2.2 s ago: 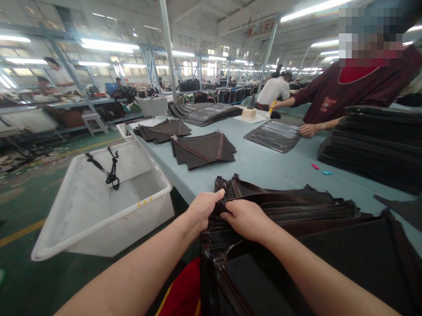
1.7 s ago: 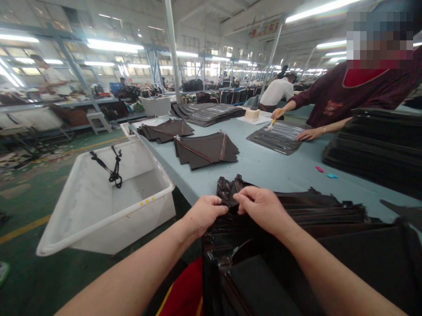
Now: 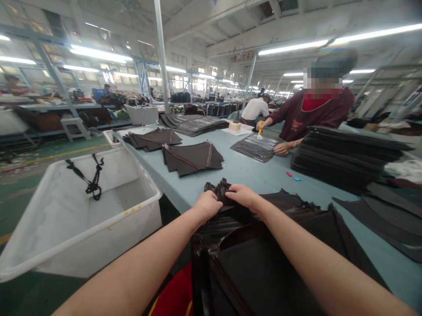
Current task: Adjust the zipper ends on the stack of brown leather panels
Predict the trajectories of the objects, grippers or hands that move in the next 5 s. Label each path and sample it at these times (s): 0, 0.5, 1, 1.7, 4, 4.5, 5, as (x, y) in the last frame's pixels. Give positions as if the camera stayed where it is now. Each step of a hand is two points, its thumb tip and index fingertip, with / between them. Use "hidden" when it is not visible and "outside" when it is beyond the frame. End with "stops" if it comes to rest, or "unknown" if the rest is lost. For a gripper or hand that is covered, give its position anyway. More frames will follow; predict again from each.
stack of brown leather zipper panels: (270, 248) (275, 247) (275, 248) (277, 248) (285, 244) (281, 244) (282, 244)
left hand: (222, 207)/(221, 205) (232, 202)/(231, 207) unknown
right hand: (226, 195)/(227, 200) (226, 208)/(225, 210) (225, 211)/(228, 213) (227, 212)/(229, 213) unknown

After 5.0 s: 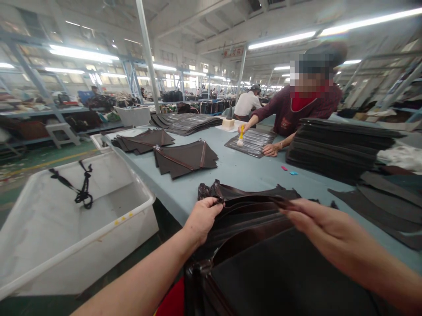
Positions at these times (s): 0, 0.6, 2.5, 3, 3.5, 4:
stack of brown leather zipper panels: (278, 251) (270, 247) hidden (281, 251) (269, 246) (271, 251)
right hand: (285, 213)/(283, 223) (235, 204)/(242, 213) outside (262, 196)/(258, 196) (221, 200)/(223, 199) (228, 192)/(227, 194)

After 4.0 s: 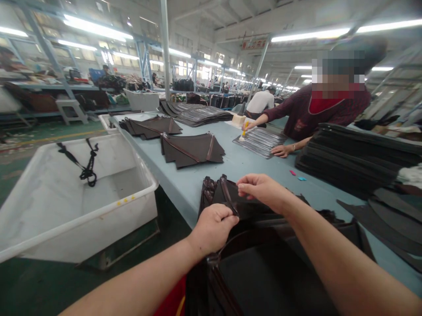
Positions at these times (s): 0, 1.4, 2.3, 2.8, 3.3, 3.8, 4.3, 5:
stack of brown leather zipper panels: (280, 255) (284, 262) (285, 247) (286, 249) (289, 256) (290, 254) (290, 255) (290, 265)
left hand: (236, 217)/(228, 228) (243, 205)/(236, 212) (228, 183)/(226, 184) (239, 191)/(235, 199) (234, 191)/(231, 200) (238, 192)/(236, 197) (240, 202)/(239, 200) unknown
right hand: (238, 187)/(235, 190) (234, 193)/(229, 195) (235, 185)/(231, 188) (231, 195)/(230, 201) (229, 204)/(231, 208) (228, 206)/(231, 209) (230, 203)/(232, 208) outside/(419, 252)

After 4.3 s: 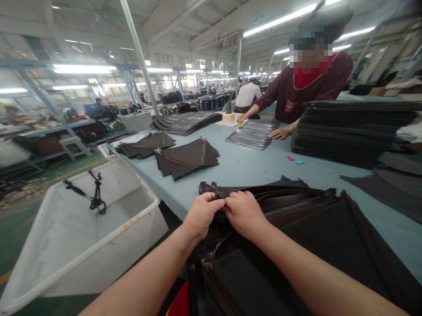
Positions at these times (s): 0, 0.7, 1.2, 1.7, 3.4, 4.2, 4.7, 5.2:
stack of brown leather zipper panels: (282, 246) (282, 257) (283, 266) (272, 249) (281, 258) (276, 254) (271, 253) (270, 249)
small thread snips: hidden outside outside (314, 188) hidden hidden hidden hidden
right hand: (222, 205)/(225, 210) outside/(421, 216) unknown

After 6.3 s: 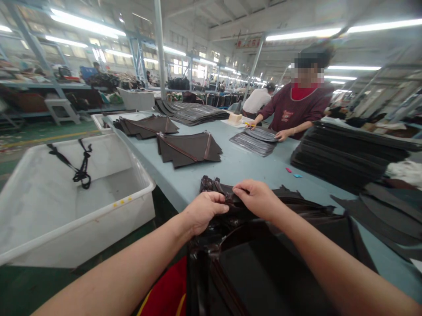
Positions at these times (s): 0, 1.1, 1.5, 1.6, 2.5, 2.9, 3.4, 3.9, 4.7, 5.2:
stack of brown leather zipper panels: (277, 249) (287, 257) (288, 255) (289, 256) (277, 250) (274, 247) (271, 244) (268, 234) (266, 240) (268, 238)
left hand: (231, 212)/(231, 207) (236, 210)/(241, 205) (235, 209)/(240, 203) (237, 209)/(241, 202) (236, 198)/(232, 194) (222, 187)/(220, 192) (211, 224)/(213, 216) (214, 189)/(220, 188) (222, 204)/(219, 200) (226, 200)/(219, 192)
right hand: (236, 189)/(233, 194) (244, 197)/(241, 198) (245, 197)/(243, 198) (245, 197)/(243, 198) (235, 175)/(236, 178) (232, 190)/(229, 194) (232, 199)/(221, 194) unknown

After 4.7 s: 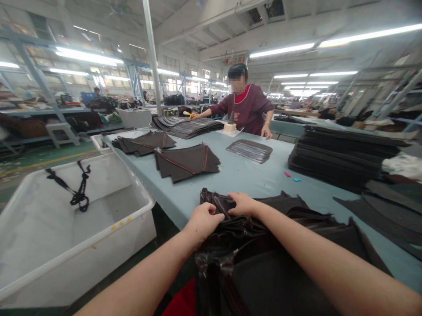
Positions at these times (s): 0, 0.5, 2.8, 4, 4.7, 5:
stack of brown leather zipper panels: (274, 255) (275, 252) (254, 251) (286, 259) (278, 257) (279, 257)
left hand: (224, 218)/(221, 214) (227, 213)/(220, 205) (240, 215)/(234, 218) (247, 225)/(243, 244) (209, 225)/(207, 228) (216, 212)/(214, 220)

